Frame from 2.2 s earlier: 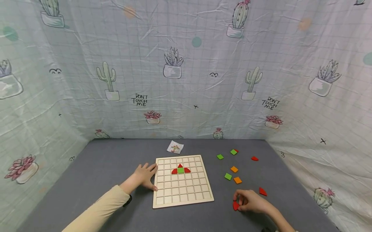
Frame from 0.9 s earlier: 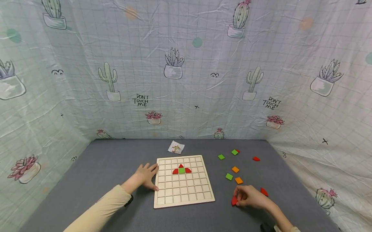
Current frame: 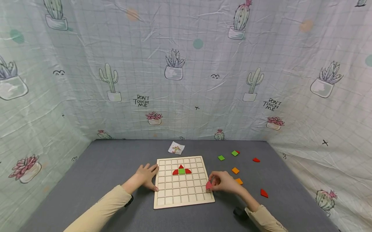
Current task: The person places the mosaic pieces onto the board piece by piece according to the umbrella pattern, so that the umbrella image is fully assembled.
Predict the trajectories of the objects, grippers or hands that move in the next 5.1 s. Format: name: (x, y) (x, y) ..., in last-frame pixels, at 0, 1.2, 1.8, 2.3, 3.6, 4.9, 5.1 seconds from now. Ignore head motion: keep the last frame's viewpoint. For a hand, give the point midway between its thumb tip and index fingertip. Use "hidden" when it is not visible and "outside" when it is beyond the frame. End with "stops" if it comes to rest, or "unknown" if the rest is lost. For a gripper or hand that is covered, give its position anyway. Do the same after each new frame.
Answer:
red quarter-circle tile: (209, 186) (174, 179) (169, 179) stops
right hand: (208, 187) (175, 179) (170, 179) (170, 180) (175, 173) (224, 172) (227, 174)

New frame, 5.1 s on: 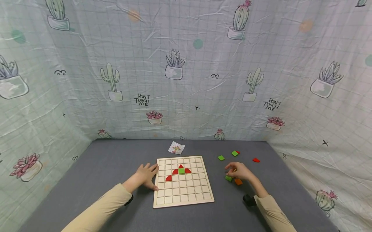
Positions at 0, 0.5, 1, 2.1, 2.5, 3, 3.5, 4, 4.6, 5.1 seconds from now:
green square tile: (229, 178) (229, 177) (225, 174) (224, 174) (221, 172) (210, 170) (197, 172) (185, 175) (176, 177) (175, 177)
right hand: (226, 173) (228, 178) (224, 176) (227, 177) (223, 173) (211, 172) (197, 174) (186, 176) (177, 178) (177, 178)

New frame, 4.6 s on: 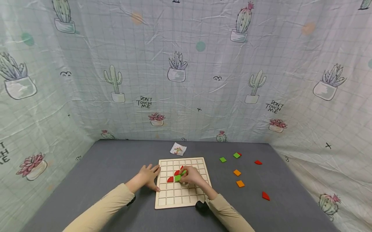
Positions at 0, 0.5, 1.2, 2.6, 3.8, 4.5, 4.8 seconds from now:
right hand: (179, 179) (178, 179) (178, 180) (196, 171) (234, 172) (237, 175) (237, 175)

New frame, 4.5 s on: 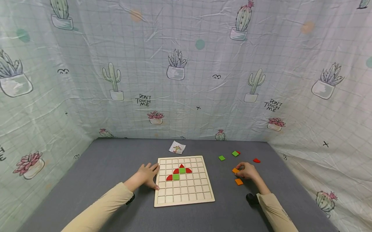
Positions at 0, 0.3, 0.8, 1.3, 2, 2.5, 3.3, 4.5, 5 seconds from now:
orange square tile: (235, 171) (236, 171) (235, 171) (233, 170) (221, 171) (208, 172) (189, 175) (183, 176) (183, 176)
right hand: (236, 173) (236, 173) (237, 174) (234, 173) (223, 173) (209, 174) (190, 177) (183, 178) (184, 177)

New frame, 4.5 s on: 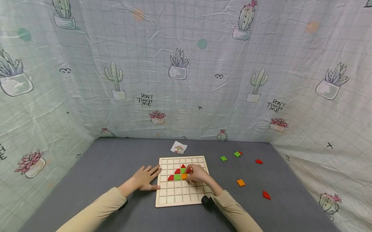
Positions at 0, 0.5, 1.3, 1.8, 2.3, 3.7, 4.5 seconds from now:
right hand: (185, 178) (185, 178) (197, 170) (216, 164) (231, 155) (235, 157) (236, 161)

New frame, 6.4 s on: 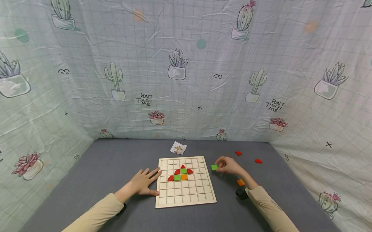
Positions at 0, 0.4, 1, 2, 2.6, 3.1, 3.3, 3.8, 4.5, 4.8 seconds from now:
green square tile: (214, 167) (204, 172) (194, 175) (191, 176) stops
right hand: (215, 169) (204, 173) (195, 176) (192, 177) (195, 174) (206, 171) (215, 169) (240, 162) (258, 160) (255, 162)

